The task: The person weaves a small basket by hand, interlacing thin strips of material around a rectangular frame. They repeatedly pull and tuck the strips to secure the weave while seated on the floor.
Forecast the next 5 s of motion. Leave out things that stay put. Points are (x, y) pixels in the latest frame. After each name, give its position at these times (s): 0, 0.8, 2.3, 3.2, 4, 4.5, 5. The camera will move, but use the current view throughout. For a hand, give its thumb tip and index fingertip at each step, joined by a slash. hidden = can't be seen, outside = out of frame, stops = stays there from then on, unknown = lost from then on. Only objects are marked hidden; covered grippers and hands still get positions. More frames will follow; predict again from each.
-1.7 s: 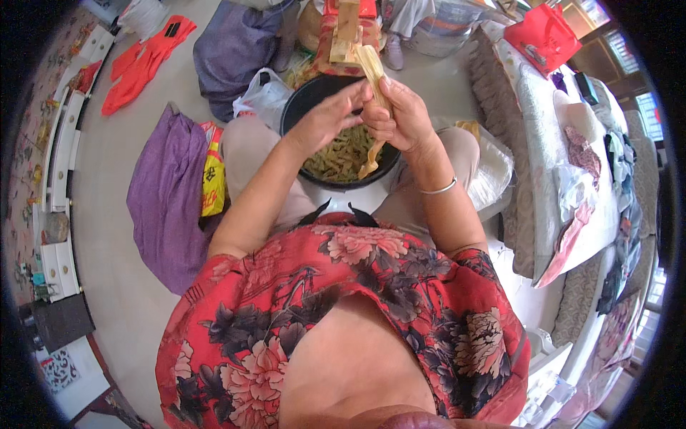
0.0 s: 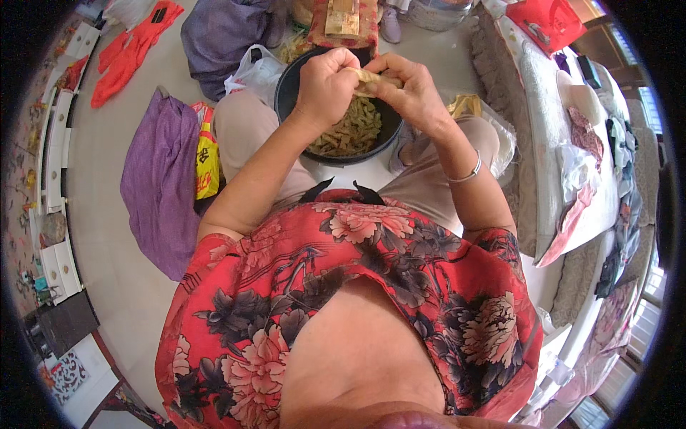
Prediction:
pale yellow strip: (367, 78) outside (345, 12) outside (342, 16) (334, 34) hidden
left hand: (353, 72)/(352, 76) outside/(327, 6) (334, 14)/(331, 13) (356, 10)/outside (334, 16)/(330, 11) (332, 36)/(326, 31) (309, 21)/(309, 24)
right hand: (369, 82)/(366, 74) outside/(378, 11) (357, 9)/(360, 16) outside (356, 15)/(359, 16) (360, 24)/(365, 24) (333, 26)/(333, 30)

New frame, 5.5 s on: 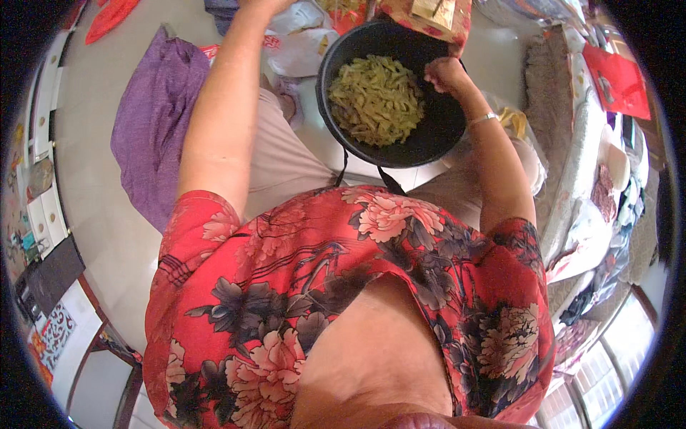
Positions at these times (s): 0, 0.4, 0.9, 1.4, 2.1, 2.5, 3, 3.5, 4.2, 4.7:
short knotted yellow strip piece: hidden hidden hidden (388, 72) (398, 168) (395, 223) (429, 142) hidden hidden hidden
long pale yellow strip: hidden hidden hidden hidden hidden hidden (524, 139) hidden hidden (652, 208)
left hand: outside outside (366, 2)/outside (382, 51)/(376, 39) (402, 179)/(399, 168) (395, 229)/(395, 225) (417, 150)/(414, 142) unknown
right hand: (423, 70)/(426, 76) (410, 101)/(413, 102) (397, 101)/(400, 100) (398, 82)/(403, 75) (405, 179)/(398, 195) (408, 233)/(402, 249) (530, 143)/(522, 142) (494, 140)/(498, 143) (547, 161)/(545, 165) (655, 224)/(659, 223)

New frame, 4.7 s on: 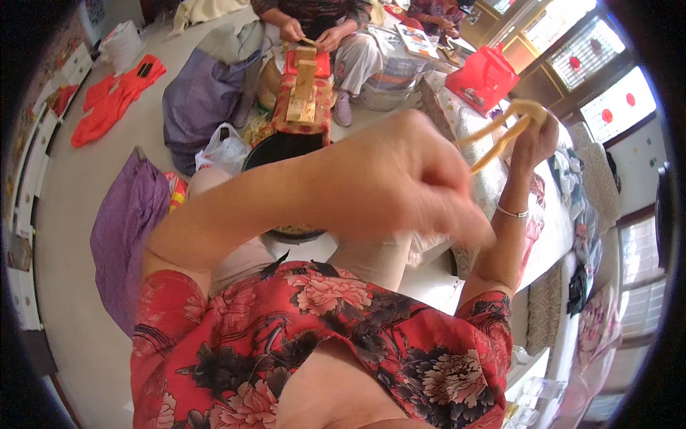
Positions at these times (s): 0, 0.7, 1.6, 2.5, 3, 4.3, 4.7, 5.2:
long pale yellow strip: (520, 110) (449, 142) (358, 130) (348, 155) (306, 94) (301, 112) (309, 107) (310, 107)
left hand: (464, 234)/(446, 221) (366, 178)/(359, 180) (351, 120)/(339, 136) (352, 140)/(338, 127) (289, 67)/(306, 63) (293, 109)/(293, 110) (306, 110)/(298, 110) (290, 102)/(281, 115)
right hand: (533, 114)/(536, 110) (513, 125)/(511, 128) (383, 125)/(378, 134) (340, 103)/(321, 127) (312, 96)/(308, 109) (304, 114)/(303, 111) (319, 105)/(313, 105) (331, 105)/(330, 111)

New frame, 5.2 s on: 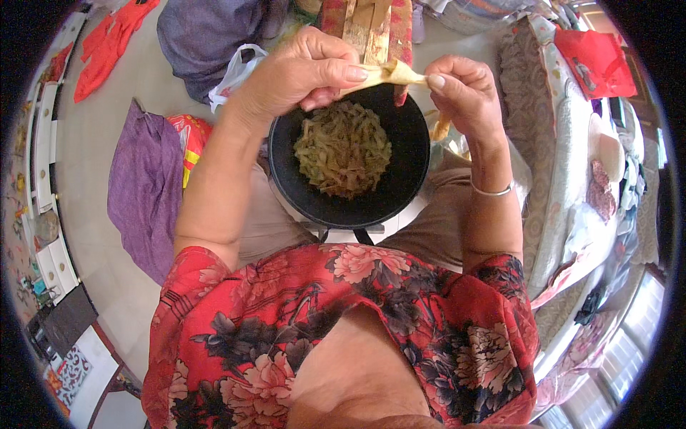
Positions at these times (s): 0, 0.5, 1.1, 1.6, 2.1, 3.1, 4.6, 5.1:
long pale yellow strip: (394, 74) (384, 82) (385, 43) (335, 53) (380, 47) (387, 70) (371, 22) (363, 39)
left hand: (357, 69)/(335, 88) (367, 90)/(354, 87) (359, 58)/(350, 50) outside/(279, 2) (377, 54)/(388, 36) (360, 55)/(352, 52) (355, 25)/(346, 20) (377, 41)/(383, 38)
right hand: (433, 74)/(427, 80) (401, 75)/(403, 80) (388, 42)/(391, 48) (350, 68)/(351, 82) (363, 62)/(362, 56) (410, 80)/(394, 72) (390, 20)/(398, 23) (370, 38)/(372, 54)

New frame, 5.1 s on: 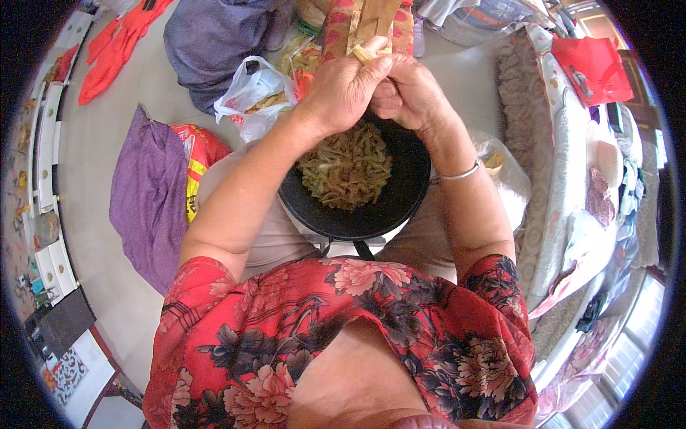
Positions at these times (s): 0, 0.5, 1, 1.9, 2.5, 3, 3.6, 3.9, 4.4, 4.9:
long pale yellow strip: (368, 54) (329, 65) (377, 53) (371, 93) (368, 79) (390, 90) (382, 98) (376, 36) (372, 67) (337, 51)
left hand: (381, 56)/(386, 53) outside (371, 69)/(386, 48) (356, 75)/(347, 77) (375, 91)/(351, 104) (355, 90)/(326, 113) (368, 103)/(347, 107) (361, 40)/(346, 37) (378, 52)/(385, 59) (263, 6)/(311, 1)
right hand: (374, 53)/(375, 69) (364, 65)/(351, 92) (364, 69)/(361, 70) (376, 93)/(369, 89) (383, 75)/(366, 78) (422, 91)/(418, 95) (398, 91)/(401, 97) (397, 38)/(401, 42) (376, 51)/(368, 64) (373, 71)/(351, 72)

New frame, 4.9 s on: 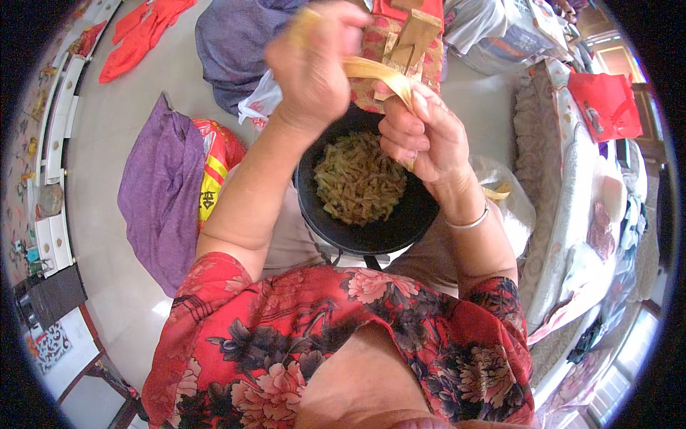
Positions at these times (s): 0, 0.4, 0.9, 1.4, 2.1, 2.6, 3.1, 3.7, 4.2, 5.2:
long pale yellow strip: (381, 73) (416, 79) (405, 109) (415, 106) (410, 110) (411, 101) (416, 76) (359, 87) (413, 80) (403, 92)
left hand: (319, 19)/(360, 20) (402, 93)/(412, 75) (393, 95)/(395, 98) (401, 101)/(395, 94) (387, 102)/(366, 103) (390, 102)/(374, 95) (393, 97)/(380, 90) outside/(294, 5) (390, 90)/(398, 76) (395, 104)/(393, 93)
right hand: (411, 96)/(390, 94) (404, 90)/(390, 91) (412, 115)/(410, 117) (435, 113)/(423, 108) (439, 116)/(435, 119) (427, 97)/(426, 104) (419, 76)/(421, 88) (393, 100)/(388, 113) (410, 87)/(397, 104) (424, 94)/(412, 87)

